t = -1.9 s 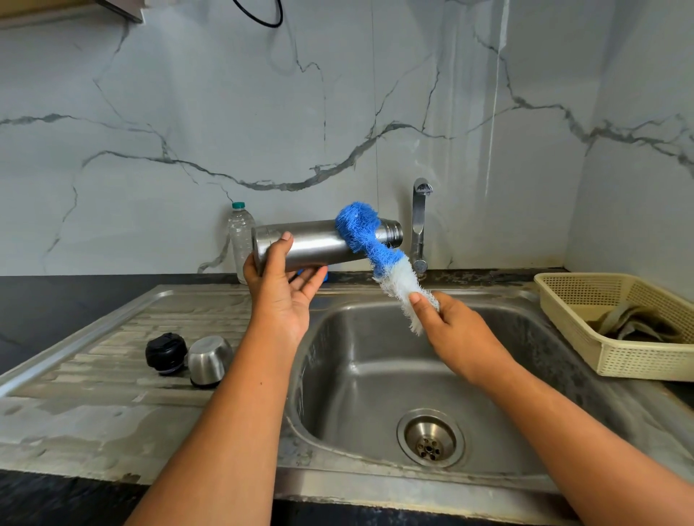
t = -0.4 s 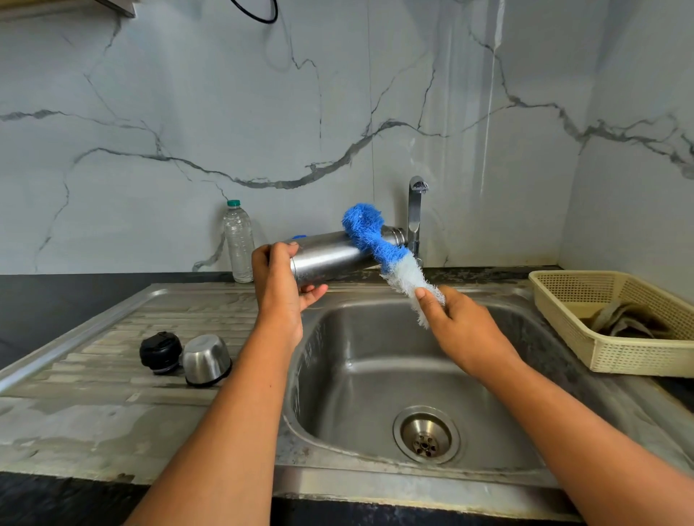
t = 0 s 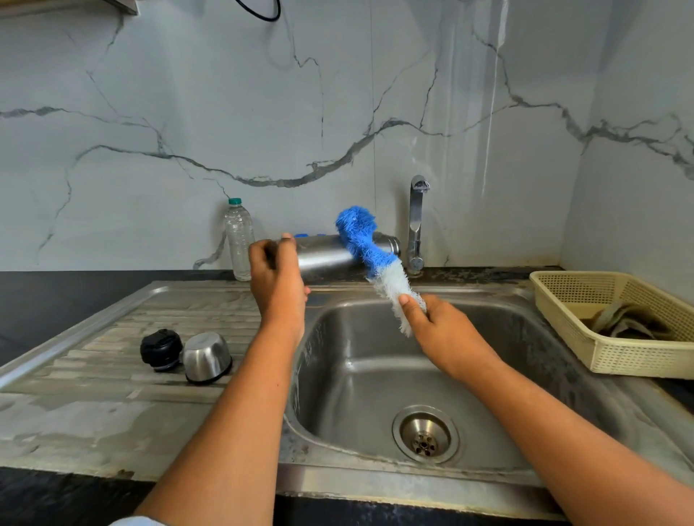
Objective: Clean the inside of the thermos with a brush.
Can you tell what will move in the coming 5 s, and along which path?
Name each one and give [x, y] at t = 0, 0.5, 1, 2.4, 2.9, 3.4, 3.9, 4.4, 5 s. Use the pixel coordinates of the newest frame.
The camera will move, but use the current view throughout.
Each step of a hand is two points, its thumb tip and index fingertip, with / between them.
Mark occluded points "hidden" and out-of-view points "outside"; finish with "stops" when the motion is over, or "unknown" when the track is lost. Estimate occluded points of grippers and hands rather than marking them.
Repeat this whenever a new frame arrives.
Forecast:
stainless steel thermos: [332, 258] [316, 248] [339, 251] [332, 229] [342, 234] [334, 245] [332, 244] [335, 242] [328, 246]
blue and white bottle brush: [387, 273] [376, 280] [365, 272] [344, 291] [361, 273] [352, 283] [357, 279] [336, 280] [377, 266]
left hand: [283, 238]/[285, 249] [263, 239]/[265, 243] [282, 242]/[286, 244] [280, 241]/[289, 240] [288, 240]/[290, 240] [273, 241]/[281, 241] [267, 245]/[274, 246] stops
right hand: [403, 291]/[402, 310] [398, 298]/[400, 324] [385, 293]/[388, 323] [366, 310]/[373, 341] [385, 291]/[385, 316] [376, 302]/[381, 330] [380, 301]/[381, 322] [361, 300]/[364, 326] [398, 287]/[394, 306]

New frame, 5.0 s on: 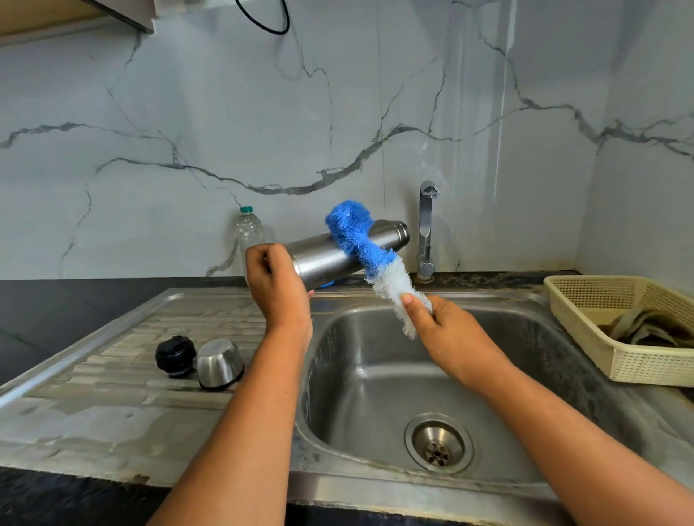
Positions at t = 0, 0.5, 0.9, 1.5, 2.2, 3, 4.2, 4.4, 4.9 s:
stainless steel thermos: [337, 253] [317, 245] [308, 239] [377, 284] [393, 284] [342, 251] [339, 241] [343, 248] [335, 249]
blue and white bottle brush: [387, 272] [414, 270] [416, 273] [471, 234] [495, 231] [362, 292] [369, 298] [357, 298] [359, 295]
left hand: [278, 250]/[283, 249] [250, 252]/[259, 250] [238, 259]/[259, 262] [312, 271]/[329, 291] [332, 247]/[348, 276] [291, 252]/[304, 251] [292, 249]/[295, 249] [278, 254]/[288, 257] [270, 258]/[284, 264]
right hand: [408, 294]/[404, 313] [437, 289]/[437, 317] [444, 288]/[440, 308] [449, 282]/[462, 270] [471, 276]/[477, 275] [394, 309]/[392, 330] [391, 315]/[393, 343] [380, 317]/[386, 346] [381, 316]/[382, 338]

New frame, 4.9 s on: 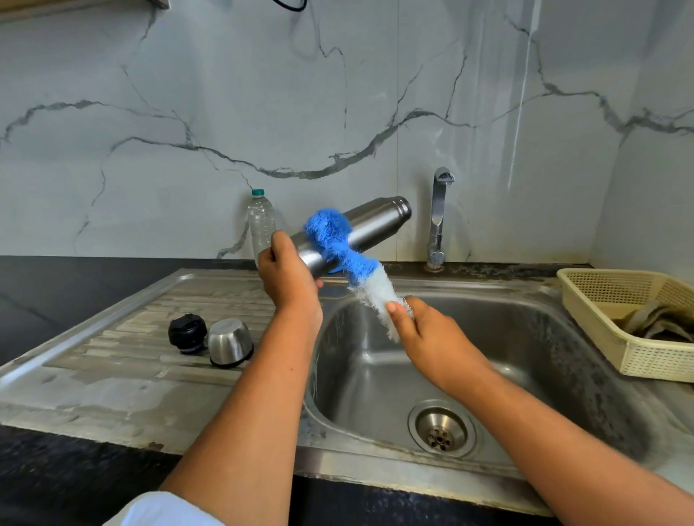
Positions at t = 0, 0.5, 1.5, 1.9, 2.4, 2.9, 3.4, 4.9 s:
stainless steel thermos: [347, 233] [334, 234] [331, 236] [352, 238] [336, 234] [353, 236] [344, 232] [404, 282]
blue and white bottle brush: [370, 279] [382, 281] [407, 275] [419, 261] [429, 267] [442, 258] [445, 261] [466, 241]
left hand: [282, 239]/[295, 246] [271, 237]/[285, 243] [264, 237]/[279, 240] [282, 234]/[295, 237] [269, 237]/[283, 240] [286, 233]/[299, 236] [273, 232]/[290, 237] [349, 236]/[354, 266]
right hand: [391, 300]/[391, 323] [403, 301]/[403, 322] [428, 294]/[428, 314] [437, 281]/[433, 300] [446, 286]/[442, 304] [459, 277]/[453, 293] [461, 282]/[457, 303] [483, 260]/[471, 288]

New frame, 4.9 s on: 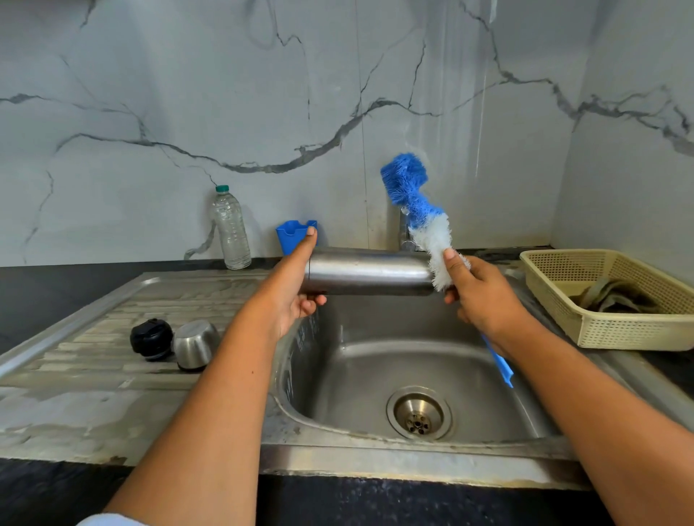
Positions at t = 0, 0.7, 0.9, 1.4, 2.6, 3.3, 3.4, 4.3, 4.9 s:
stainless steel thermos: [373, 272] [306, 232] [307, 234] [323, 236] [325, 234] [314, 231] [322, 234] [316, 231] [321, 227]
blue and white bottle brush: [432, 229] [396, 253] [395, 256] [396, 255] [386, 266] [366, 277] [364, 272] [349, 282] [351, 285]
left hand: [315, 229]/[324, 259] [249, 243]/[263, 253] [251, 242]/[266, 251] [260, 235]/[269, 240] [260, 228]/[269, 234] [252, 230]/[260, 237] [260, 230]/[266, 236] [256, 235]/[262, 239] [268, 238]/[274, 244]
right hand: [448, 246]/[439, 274] [415, 273]/[413, 287] [411, 276]/[407, 288] [413, 273]/[408, 290] [400, 282]/[403, 305] [382, 293]/[386, 315] [381, 289]/[384, 313] [365, 299]/[370, 321] [369, 300]/[374, 323]

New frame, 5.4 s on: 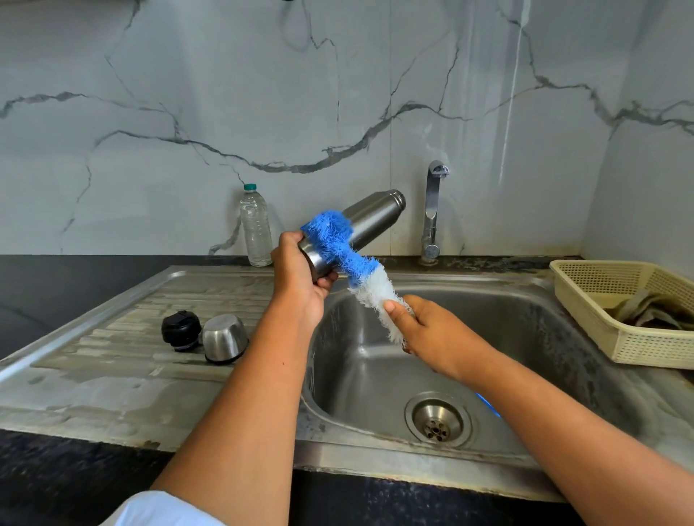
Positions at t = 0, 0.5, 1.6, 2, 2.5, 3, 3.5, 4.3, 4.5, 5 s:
stainless steel thermos: [351, 229] [339, 223] [334, 224] [335, 218] [375, 243] [390, 258] [393, 269] [352, 241] [352, 234] [361, 236]
blue and white bottle brush: [370, 280] [371, 288] [373, 291] [383, 293] [424, 239] [443, 229] [450, 235] [373, 277] [374, 293] [370, 289]
left hand: [305, 237]/[316, 242] [302, 235]/[309, 242] [298, 235]/[307, 243] [292, 234]/[312, 244] [316, 243]/[331, 261] [328, 255]/[349, 278] [337, 225]/[351, 258] [304, 249]/[321, 262] [299, 247]/[317, 259] [305, 244]/[318, 255]
right hand: [385, 300]/[387, 321] [387, 305]/[390, 328] [389, 309]/[390, 331] [399, 310]/[402, 332] [446, 264]/[444, 266] [463, 254]/[460, 251] [466, 254]/[460, 280] [395, 300]/[403, 313] [393, 312]/[390, 320] [381, 307]/[389, 331]

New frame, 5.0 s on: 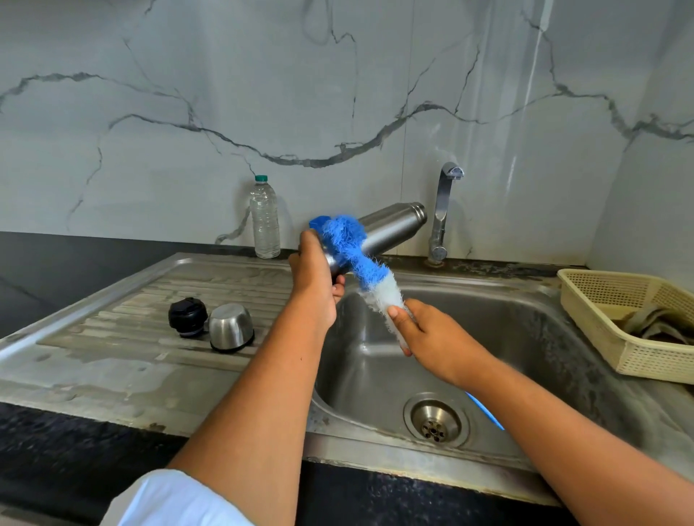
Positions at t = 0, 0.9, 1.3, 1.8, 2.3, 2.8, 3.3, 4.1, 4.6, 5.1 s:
stainless steel thermos: [372, 233] [367, 223] [370, 224] [377, 227] [369, 231] [382, 234] [370, 229] [381, 235] [370, 217] [380, 221]
blue and white bottle brush: [380, 286] [386, 282] [399, 274] [420, 273] [430, 267] [446, 252] [461, 256] [478, 256] [464, 260] [475, 250]
left hand: [316, 238]/[327, 250] [321, 234]/[338, 246] [321, 233]/[336, 247] [327, 234]/[346, 256] [320, 227]/[329, 239] [331, 228]/[339, 240] [317, 224]/[327, 238] [320, 226]/[333, 243] [309, 223]/[335, 241] [318, 226]/[343, 247]
right hand: [389, 305]/[396, 330] [397, 300]/[402, 324] [408, 292]/[413, 316] [429, 290]/[431, 309] [443, 280]/[447, 305] [457, 266]/[456, 294] [476, 269]/[475, 294] [489, 266]/[485, 292] [483, 267]/[472, 295] [489, 263]/[469, 279]

